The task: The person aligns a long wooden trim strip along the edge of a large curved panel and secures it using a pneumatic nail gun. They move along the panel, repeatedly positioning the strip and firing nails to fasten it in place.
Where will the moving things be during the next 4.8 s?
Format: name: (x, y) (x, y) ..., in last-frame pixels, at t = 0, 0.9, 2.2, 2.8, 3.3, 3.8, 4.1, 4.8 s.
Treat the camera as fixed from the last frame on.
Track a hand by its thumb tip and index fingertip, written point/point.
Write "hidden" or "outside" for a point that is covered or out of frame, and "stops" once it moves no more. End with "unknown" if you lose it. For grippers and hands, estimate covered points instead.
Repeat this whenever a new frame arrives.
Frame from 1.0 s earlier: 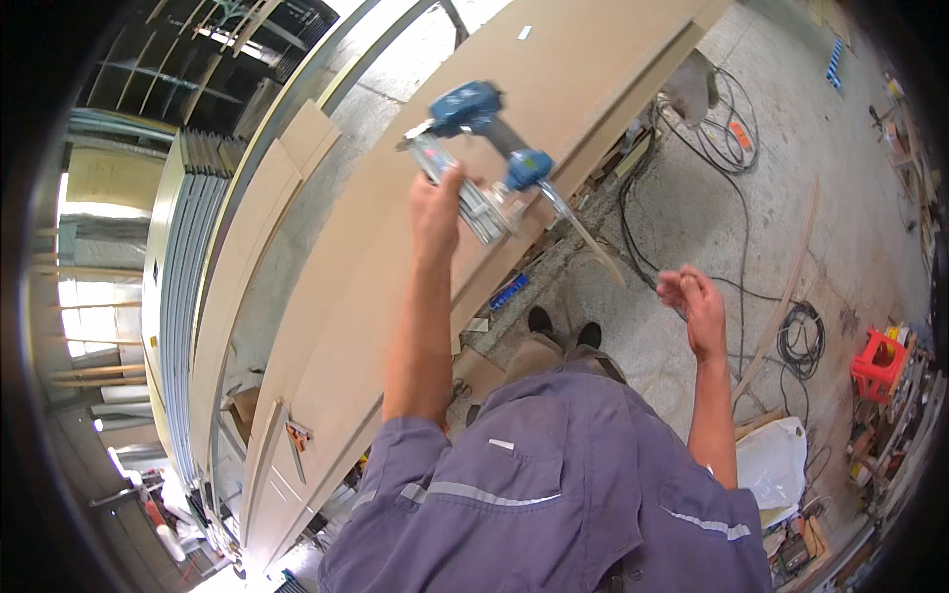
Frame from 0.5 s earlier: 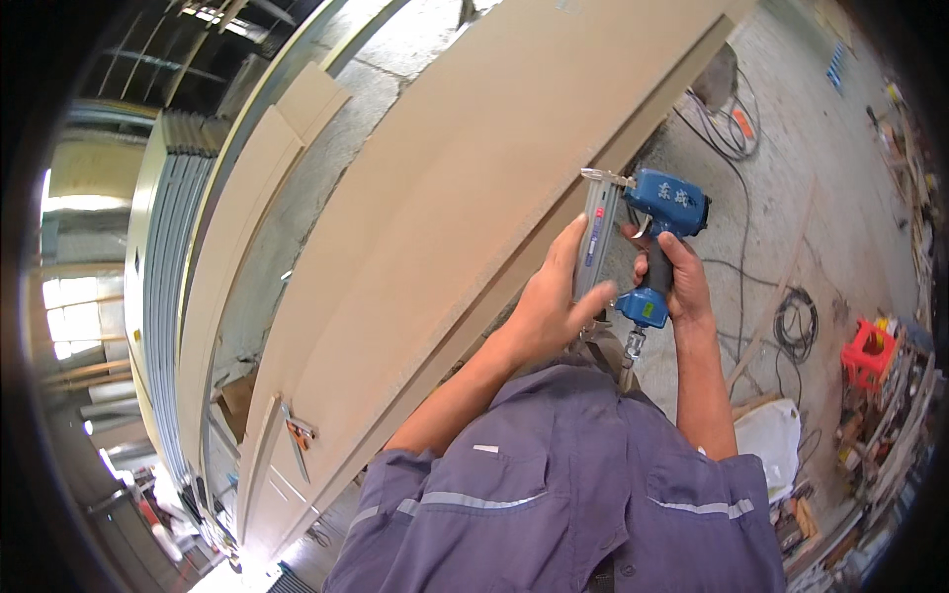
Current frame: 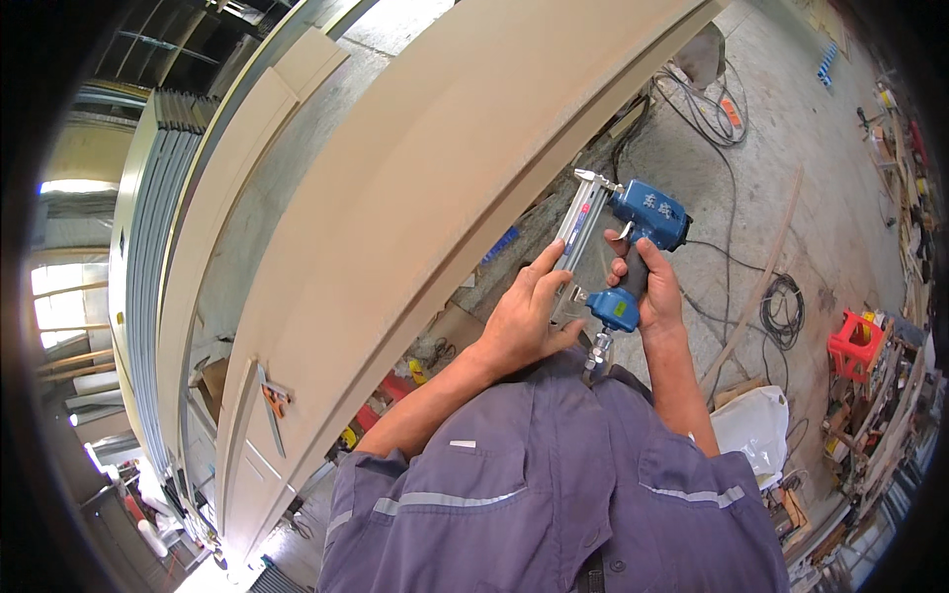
blue pneumatic nail gun: (623, 245) (594, 353) (551, 350) (518, 412) (418, 440) (376, 459) (378, 462) (388, 456)
short silver strip of nails: hidden (254, 472) (254, 472) (254, 449) (241, 433) (324, 426) (341, 430) (344, 446)
left hand: (576, 322)/(568, 272) (539, 438)/(513, 436) (346, 488)/(351, 485) (263, 449)/(262, 453) (242, 428)/(245, 428) (340, 424)/(333, 422) (353, 424)/(347, 415) (352, 442)/(354, 422)
right hand: (645, 237)/(616, 230) (626, 334)/(604, 317) (545, 333)/(542, 336) (539, 414)/(534, 390) (427, 449)/(429, 419) (381, 463)/(374, 445) (379, 462)/(371, 447) (397, 454)/(387, 439)

